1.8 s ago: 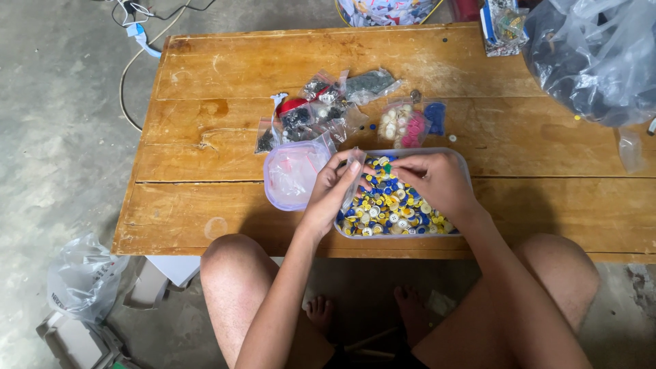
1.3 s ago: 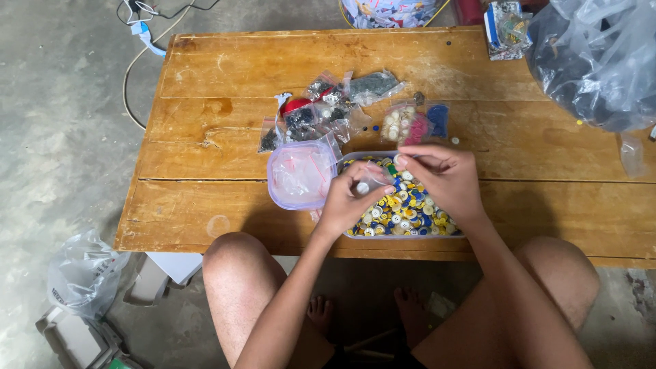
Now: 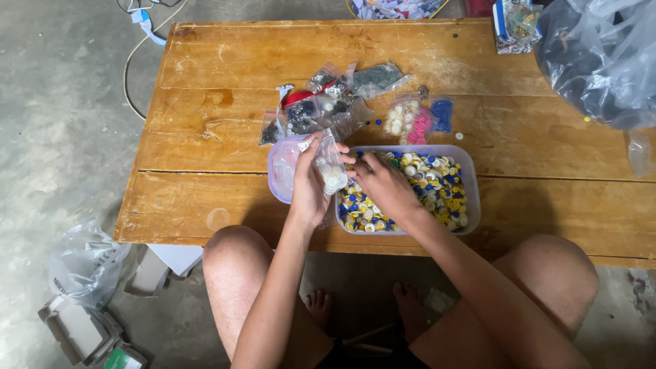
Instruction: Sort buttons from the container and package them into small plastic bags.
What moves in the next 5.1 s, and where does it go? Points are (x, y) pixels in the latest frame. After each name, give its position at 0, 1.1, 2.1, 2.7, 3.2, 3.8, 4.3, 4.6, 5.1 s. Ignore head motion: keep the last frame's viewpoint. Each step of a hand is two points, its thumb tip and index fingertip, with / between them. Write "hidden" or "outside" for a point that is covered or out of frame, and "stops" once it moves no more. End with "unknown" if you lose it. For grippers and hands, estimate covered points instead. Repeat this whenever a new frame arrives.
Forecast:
small clear bag of white buttons: (329, 167) (344, 171) (350, 169) (365, 178) (368, 184) (370, 184) (370, 196) (368, 160) (357, 153)
white button: hidden (386, 157) (384, 160) (395, 149) (382, 174) hidden hidden hidden hidden
left hand: (316, 140)/(327, 134) (350, 153)/(353, 140) (374, 167)/(373, 159) (379, 171)/(386, 167) (391, 194)/(384, 185) (390, 190)/(386, 182) (372, 172)/(396, 181) (379, 172)/(382, 165) (369, 161)/(366, 162)
right hand: (357, 176)/(357, 169) (388, 159)/(381, 152) (389, 166)/(381, 157) (404, 156)/(394, 148) (388, 177)/(376, 169) (390, 178)/(378, 164) (386, 178)/(375, 176) (410, 141)/(410, 139) (389, 179)/(385, 168)

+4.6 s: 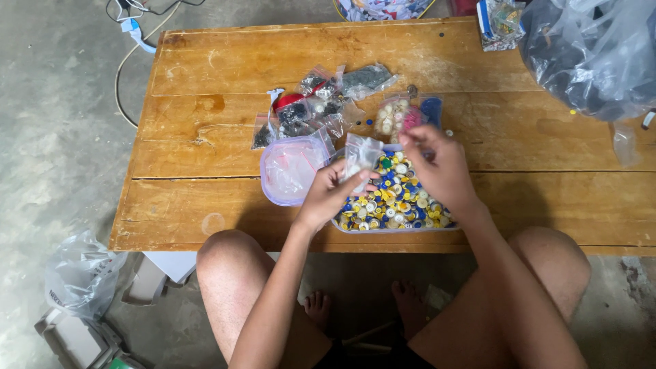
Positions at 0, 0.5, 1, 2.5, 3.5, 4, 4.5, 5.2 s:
small clear bag of white buttons: (360, 162) (348, 155) (339, 155) (376, 178) (363, 171) (367, 171) (376, 170) (372, 177)
small yellow button: hidden hidden hidden hidden hidden (397, 171) (401, 156) hidden
left hand: (371, 173)/(374, 166) (361, 162)/(358, 164) (353, 160)/(356, 159) (380, 186)/(387, 176) (367, 168)/(374, 166) (371, 168)/(378, 168) (371, 171)/(383, 164) (389, 190)/(379, 162)
right hand: (401, 142)/(400, 140) (382, 180)/(378, 169) (404, 192)/(426, 184) (395, 199)/(399, 182) (403, 185)/(401, 183) (396, 177)/(394, 172) (396, 166)/(393, 159) (394, 174)/(395, 162)

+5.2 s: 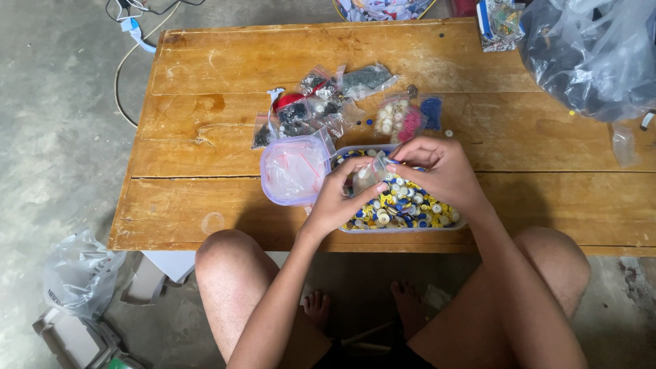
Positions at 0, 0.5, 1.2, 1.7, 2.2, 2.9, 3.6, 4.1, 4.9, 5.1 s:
small clear bag of white buttons: (370, 175) (369, 176) (371, 173) (356, 174) (358, 171) (358, 173) (358, 174) (356, 171) (369, 175) (369, 174)
bluish white button: hidden hidden hidden hidden (401, 182) (390, 174) (387, 174) (392, 166) (388, 161) (383, 165)
left hand: (387, 188)/(377, 161) (388, 193)/(372, 164) (388, 185)/(375, 160) (341, 154)/(376, 165) (344, 157)/(372, 161) (384, 188)/(377, 164) (383, 188)/(377, 163) (375, 178)/(372, 166) stops
right hand: (392, 172)/(393, 160) (392, 175)/(393, 169) (396, 165)/(396, 160) (408, 197)/(413, 192) (395, 196)/(397, 189) (388, 181)/(381, 176) (394, 174)/(385, 169) (397, 167)/(389, 160) (398, 164)/(390, 156) (391, 170)/(383, 156)

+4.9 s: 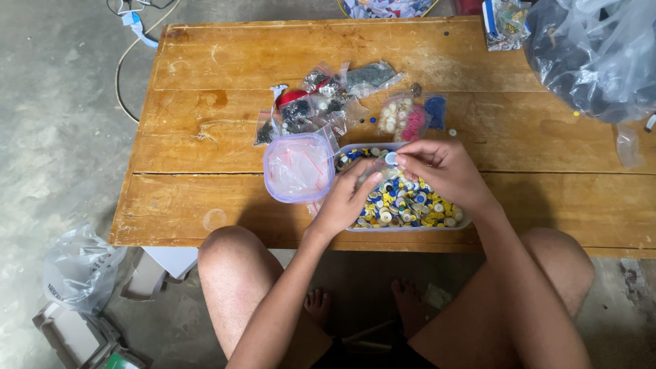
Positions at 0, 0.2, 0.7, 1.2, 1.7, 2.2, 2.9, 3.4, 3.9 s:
small clear bag of white buttons: (372, 173) (373, 173) (376, 172) (378, 177) (374, 175) (361, 170) (359, 168) (357, 166) (363, 170)
left hand: (376, 171)/(387, 160) (380, 174)/(386, 162) (378, 173)/(389, 163) (386, 177)/(393, 168) (370, 166)/(388, 160) (372, 169)/(364, 156) (379, 173)/(361, 147) (361, 166)/(368, 158) (376, 169)/(377, 156)
right hand: (402, 162)/(394, 154) (395, 168)/(387, 154) (402, 162)/(394, 151) (388, 157)/(381, 153) (423, 149)/(400, 142) (417, 203)/(427, 197) (424, 205)/(431, 212) (409, 197)/(409, 195) (400, 182)/(398, 174)

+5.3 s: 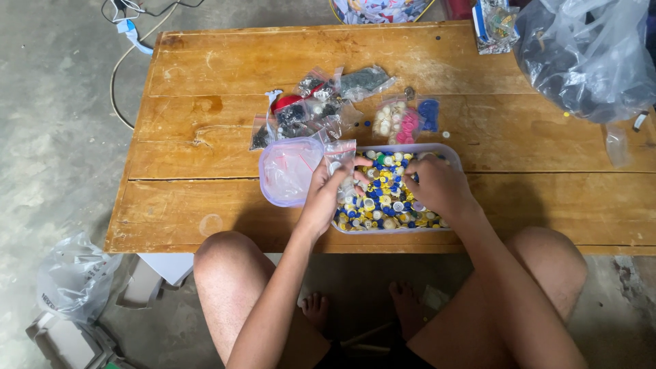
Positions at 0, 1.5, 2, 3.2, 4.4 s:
small clear bag of white buttons: (341, 167) (349, 168) (348, 171) (366, 177) (338, 185)
left hand: (348, 164)/(354, 148) (347, 159)/(355, 144) (338, 153)/(361, 151) (384, 180)/(377, 156) (347, 167)/(348, 156)
right hand: (403, 176)/(410, 175) (382, 186)/(378, 183) (372, 201)/(368, 186) (390, 155)/(391, 139) (359, 205)/(353, 199)

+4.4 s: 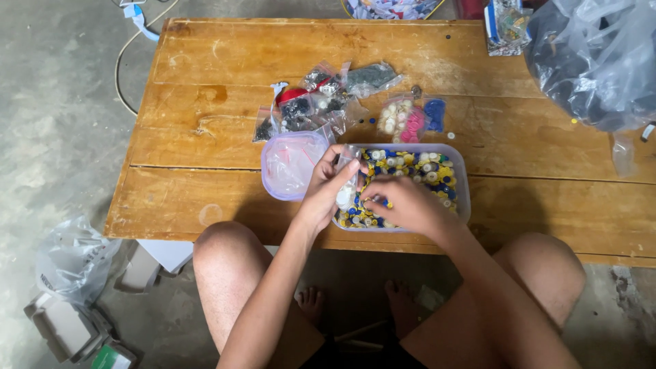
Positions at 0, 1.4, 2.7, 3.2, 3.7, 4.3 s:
small clear bag of white buttons: (346, 181) (344, 164) (345, 164) (346, 165) (363, 165) (356, 166)
left hand: (357, 163)/(358, 153) (333, 145)/(357, 135) (335, 146)/(355, 139) (336, 147)/(356, 139) (354, 153)/(365, 148) (346, 149)/(368, 148)
right hand: (367, 203)/(361, 197) (385, 186)/(386, 178) (389, 188)/(385, 179) (381, 202)/(384, 196) (401, 156)/(396, 151) (403, 154)/(402, 147)

